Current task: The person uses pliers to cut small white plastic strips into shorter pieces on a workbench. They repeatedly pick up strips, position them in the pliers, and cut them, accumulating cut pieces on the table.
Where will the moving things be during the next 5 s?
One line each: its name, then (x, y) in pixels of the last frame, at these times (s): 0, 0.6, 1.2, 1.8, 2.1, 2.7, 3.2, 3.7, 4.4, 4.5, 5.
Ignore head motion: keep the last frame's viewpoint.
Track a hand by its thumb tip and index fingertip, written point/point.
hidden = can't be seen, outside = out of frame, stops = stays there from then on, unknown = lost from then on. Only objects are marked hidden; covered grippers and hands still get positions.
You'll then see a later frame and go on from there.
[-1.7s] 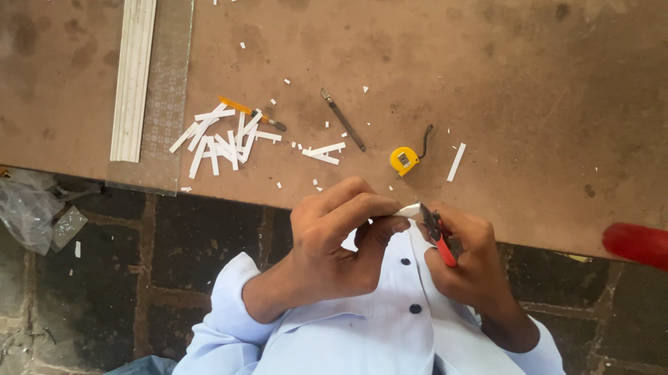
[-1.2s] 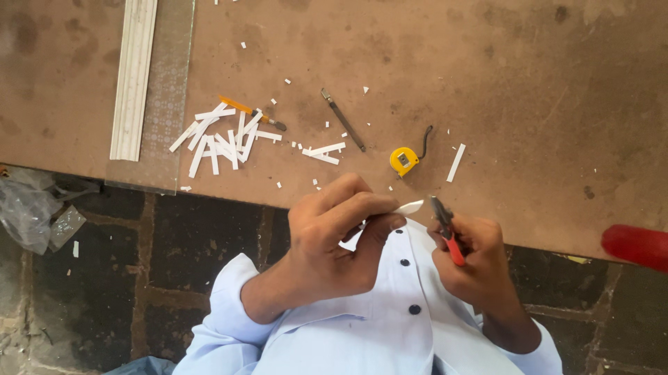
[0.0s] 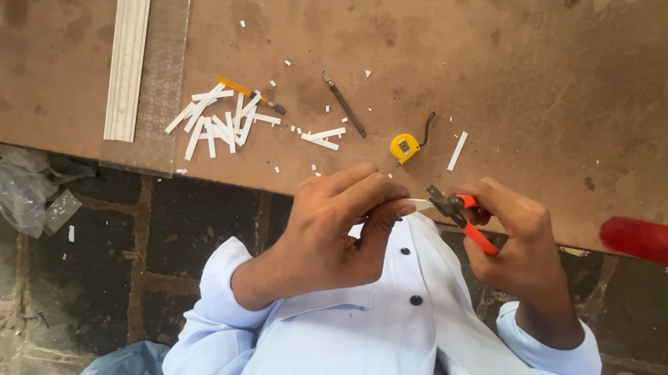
orange-handled cutting pliers: (462, 217) (455, 219) (457, 220) (578, 204) (541, 185) (548, 126) (517, 147) (442, 185) (422, 190) (420, 193) (419, 197)
small white plastic strip: (411, 204) (407, 199) (408, 198) (396, 181) (414, 190) (431, 200) (397, 168) (397, 166) (403, 163) (405, 164) (412, 167)
left hand: (402, 203)/(399, 205) (399, 200)/(395, 202) (399, 203)/(397, 202) (403, 177)/(402, 186) (414, 192)/(416, 193) (413, 198)/(439, 182) (396, 172)/(401, 159) (395, 171)/(394, 172) (401, 171)/(391, 169) (402, 173)/(393, 171) (410, 177)/(400, 176)
right hand: (476, 228)/(458, 195) (476, 226)/(448, 192) (481, 221)/(466, 202) (468, 198)/(492, 189) (430, 195)/(458, 181) (458, 182)/(482, 166) (443, 174)/(453, 154) (410, 187)/(416, 175) (400, 202)/(398, 186) (398, 205)/(397, 189) (401, 213)/(398, 194)

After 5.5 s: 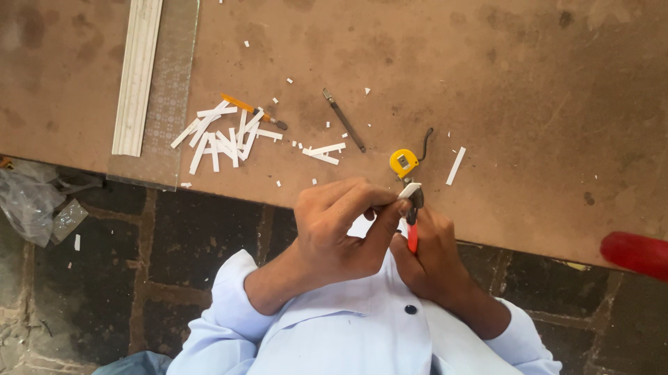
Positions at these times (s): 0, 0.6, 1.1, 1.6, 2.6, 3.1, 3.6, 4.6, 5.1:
orange-handled cutting pliers: (412, 219) (412, 220) (410, 223) (416, 230) (459, 224) (435, 247) (431, 247) (435, 249) (437, 257)
small white plastic strip: (406, 193) (403, 196) (399, 198) (401, 207) (392, 212) (392, 216) (386, 219) (390, 224) (399, 230)
left hand: (402, 201)/(394, 203) (394, 203)/(391, 204) (386, 205)/(386, 203) (385, 212)/(387, 207) (391, 213)/(396, 210) (385, 219)/(387, 222) (379, 222)/(383, 227) (386, 233)/(380, 233) (385, 236)/(375, 238)
right hand: (399, 236)/(397, 216) (400, 239)/(396, 223) (398, 241)/(394, 219) (401, 260)/(412, 253) (454, 254)/(432, 208) (432, 265)/(411, 232) (428, 266)/(406, 231) (437, 272)/(433, 251) (439, 278)/(416, 249)

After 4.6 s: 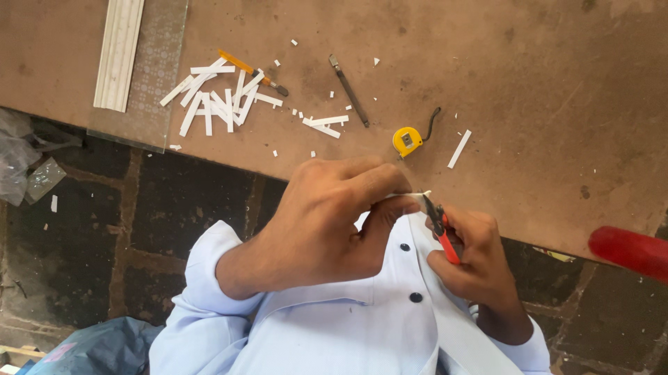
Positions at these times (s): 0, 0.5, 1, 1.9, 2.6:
orange-handled cutting pliers: (440, 229) (445, 236) (444, 233) (508, 200) (568, 244)
small white plastic strip: (410, 195) (420, 201) (410, 195) (386, 125) (451, 119)
left hand: (405, 204)/(400, 204) (403, 207)/(393, 209) (397, 205)/(381, 205) (377, 131)/(395, 139) (451, 123)/(452, 119)
right hand: (440, 253)/(438, 231) (444, 258)/(424, 227) (443, 254)/(443, 236) (470, 261)/(448, 206) (517, 286)/(514, 240)

